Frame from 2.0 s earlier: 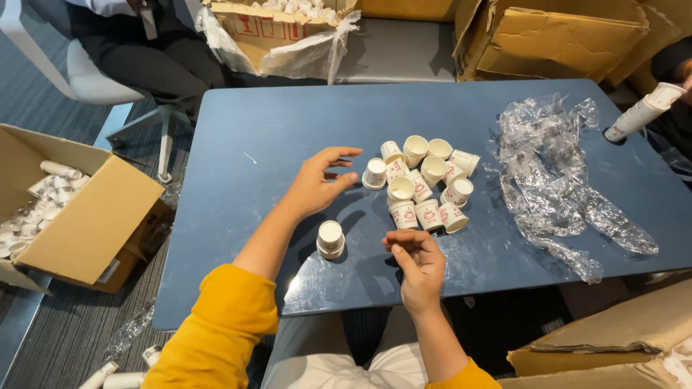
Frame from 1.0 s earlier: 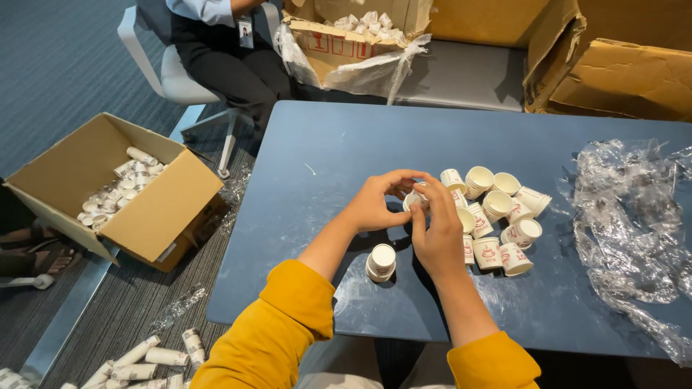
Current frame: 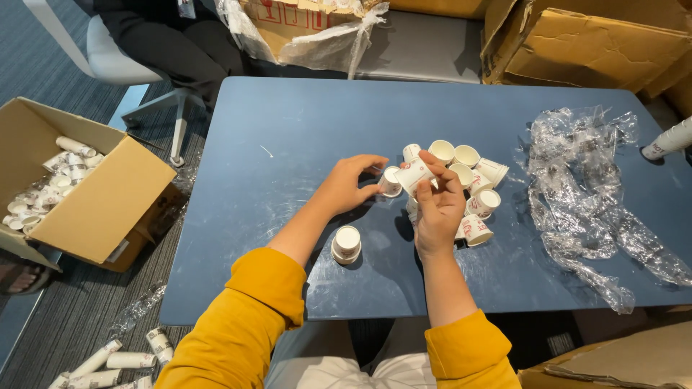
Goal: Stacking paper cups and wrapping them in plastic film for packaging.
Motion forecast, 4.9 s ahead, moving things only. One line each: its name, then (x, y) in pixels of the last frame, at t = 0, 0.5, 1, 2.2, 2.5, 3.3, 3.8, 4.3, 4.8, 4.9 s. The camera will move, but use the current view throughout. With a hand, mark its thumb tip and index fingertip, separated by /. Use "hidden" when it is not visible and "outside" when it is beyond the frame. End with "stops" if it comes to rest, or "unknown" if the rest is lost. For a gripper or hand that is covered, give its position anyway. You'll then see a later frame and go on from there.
short stack of paper cups: (414, 175) (380, 185) (358, 194) (330, 207) (328, 209) (329, 214) stops
left hand: (384, 191)/(386, 160) (367, 186)/(372, 172) (354, 208)/(357, 175) (333, 219)/(323, 195) (333, 220)/(325, 192) (338, 226)/(325, 199) (338, 225)/(325, 199) (344, 225)/(324, 199) (348, 227)/(324, 199) (349, 228)/(324, 199)
right hand: (422, 179)/(426, 166) (379, 194)/(390, 178) (360, 200)/(368, 180) (352, 221)/(350, 219) (351, 223)/(349, 220) (358, 223)/(347, 226) (357, 228)/(344, 227) (354, 227)/(342, 227) stops

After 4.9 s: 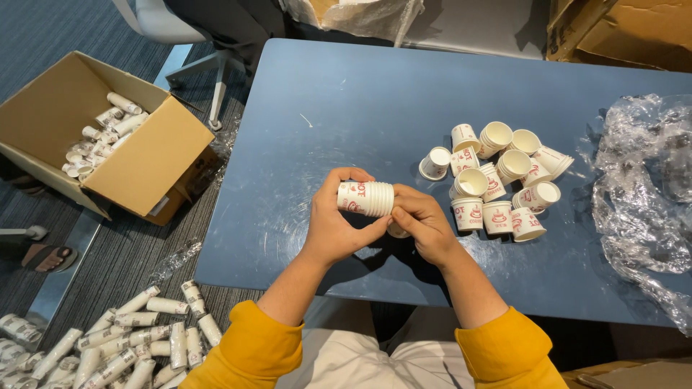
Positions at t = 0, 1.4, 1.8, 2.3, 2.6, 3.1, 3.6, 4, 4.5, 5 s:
short stack of paper cups: (365, 198) (413, 201) (408, 212) (406, 219) (401, 224) stops
short stack of paper cups: (436, 162) (436, 162) (436, 162) (436, 162) (436, 162) (436, 162) (424, 169) (426, 165) (453, 164) (418, 183)
left hand: (390, 216)/(365, 181) (407, 215)/(409, 181) (400, 226)/(404, 199) (396, 229)/(404, 206) (395, 233)/(399, 215) (391, 232)/(397, 206) (424, 190)/(424, 141) (430, 189)/(427, 147) (416, 164)/(418, 124) (403, 197)/(410, 171)
right hand: (396, 210)/(378, 212) (429, 203)/(426, 168) (421, 218)/(422, 195) (415, 226)/(413, 203) (413, 231)/(409, 213) (416, 236)/(418, 209) (429, 176)/(430, 151) (427, 172)/(433, 148) (462, 169)/(476, 149) (436, 194)/(433, 173)

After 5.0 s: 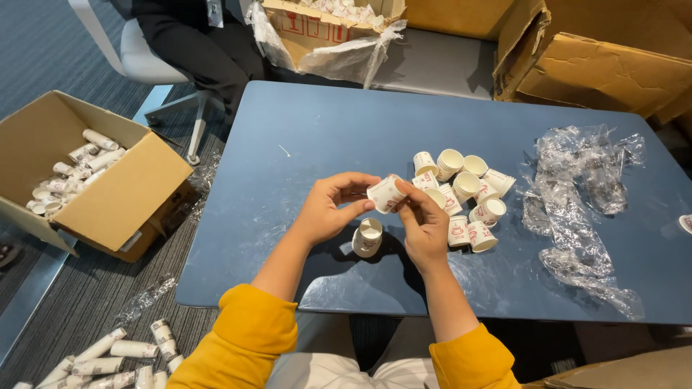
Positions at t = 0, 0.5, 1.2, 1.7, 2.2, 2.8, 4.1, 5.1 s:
short stack of paper cups: (386, 193) (372, 214) (369, 228) (369, 229) (369, 229) hidden hidden hidden
short stack of paper cups: (388, 185) (388, 185) (388, 185) (388, 185) (389, 175) (377, 210) (370, 232) (357, 225)
left hand: (372, 204)/(377, 181) (361, 228)/(373, 200) (358, 232)/(375, 211) (353, 221)/(371, 190) (386, 190)/(387, 159) (359, 210)/(370, 190) (352, 238)/(383, 211) (434, 229)/(424, 205)
right hand: (401, 201)/(398, 184) (385, 221)/(386, 199) (380, 236)/(382, 217) (401, 215)/(402, 196) (388, 185)/(396, 164) (391, 217)/(387, 187) (380, 240)/(381, 225) (425, 234)/(448, 226)

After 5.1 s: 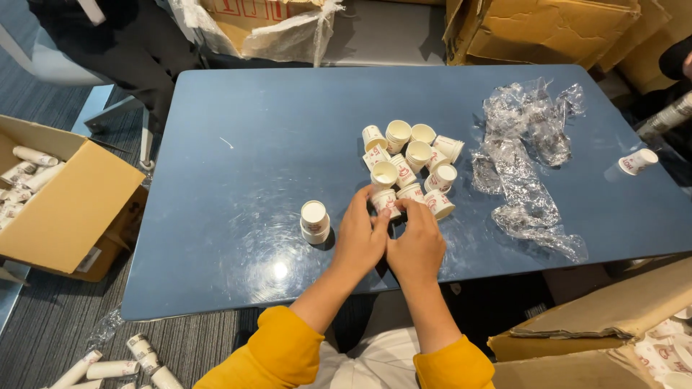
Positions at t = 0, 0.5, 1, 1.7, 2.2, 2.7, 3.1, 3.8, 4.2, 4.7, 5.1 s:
short stack of paper cups: (386, 204) (396, 215) (433, 209) (408, 217) (313, 198) (319, 203) (310, 207) (304, 215) stops
left hand: (384, 211)/(372, 188) (376, 215)/(380, 204) (380, 222)/(375, 200) (394, 237)/(392, 224) (285, 221)/(273, 194) (310, 238)/(289, 189) (297, 226)/(294, 201) (292, 229)/(292, 209) (296, 231)/(289, 199) (306, 240)/(293, 192) (301, 238)/(296, 198)
right hand: (376, 217)/(397, 205) (390, 221)/(408, 202) (434, 217)/(448, 196) (414, 229)/(423, 210) (314, 214)/(325, 181) (323, 216)/(332, 186) (315, 222)/(324, 194) (317, 225)/(313, 202) stops

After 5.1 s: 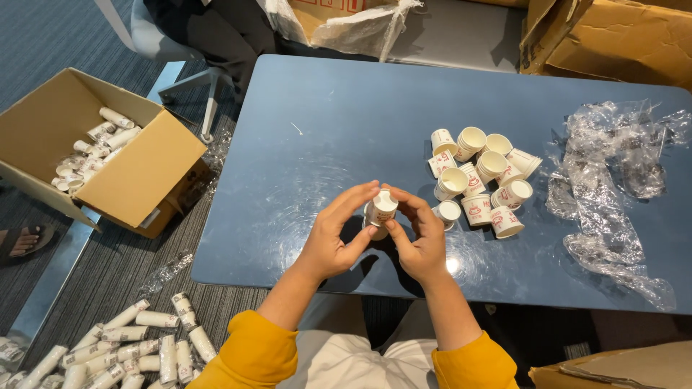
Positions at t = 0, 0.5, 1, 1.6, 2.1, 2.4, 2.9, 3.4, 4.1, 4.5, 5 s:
short stack of paper cups: (448, 214) (448, 214) (448, 214) (448, 214) (448, 214) (453, 212) (388, 199) (380, 204) (378, 212) (388, 206) (388, 206)
short stack of paper cups: (505, 223) (505, 223) (505, 223) (505, 223) (505, 223) (505, 223) (505, 223) (505, 223) (505, 223) (508, 217) (486, 223)
left hand: (373, 228)/(377, 188) (367, 222)/(376, 203) (379, 238)/(369, 179) (370, 229)/(382, 195) (428, 254)/(433, 223) (439, 238)/(443, 209) (372, 209)/(384, 183) (363, 209)/(374, 185) (359, 221)/(374, 193) (455, 251)/(463, 223) (479, 249)/(480, 210)
right hand: (385, 221)/(392, 194) (381, 225)/(388, 200) (382, 225)/(390, 199) (379, 228)/(387, 204) (444, 226)/(465, 204) (446, 228)/(457, 208) (399, 211)/(405, 180) (388, 214)/(393, 190) (392, 227)/(396, 200) (501, 222)/(530, 206) (487, 239)/(504, 228)

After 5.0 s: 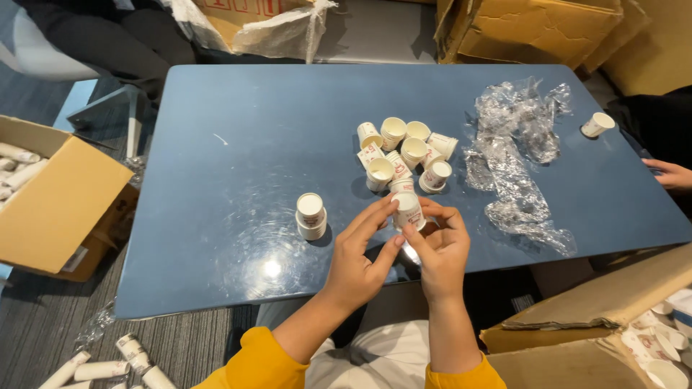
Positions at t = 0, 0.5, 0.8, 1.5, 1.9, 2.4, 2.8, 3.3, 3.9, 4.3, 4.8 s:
short stack of paper cups: (408, 211) (304, 200) (301, 203) (301, 216) (303, 211) (303, 211) (303, 211) (303, 211) hidden hidden hidden
short stack of paper cups: (402, 187) (402, 187) (402, 187) (402, 187) (402, 187) (405, 207) (427, 208) (446, 211) (351, 199) (301, 200) (307, 207)
short stack of paper cups: hidden hidden hidden hidden hidden hidden (400, 212) (393, 200) stops
left hand: (398, 237)/(393, 199) (289, 212)/(292, 186) (285, 212)/(290, 191) (289, 230)/(292, 206) (319, 253)/(323, 241) (394, 213)/(391, 206) (388, 208)/(389, 209) (379, 213)/(379, 194) (332, 208)/(337, 185) (279, 212)/(284, 185) (289, 221)/(288, 198)
right hand: (409, 226)/(423, 212) (318, 212)/(321, 185) (312, 212)/(311, 187) (313, 227)/(308, 200) (390, 197)/(420, 181) (404, 219)/(415, 199) (429, 214)/(444, 198) (457, 215)/(461, 201) (360, 211)/(354, 189) (308, 210)/(307, 189) (314, 215)/(308, 192)

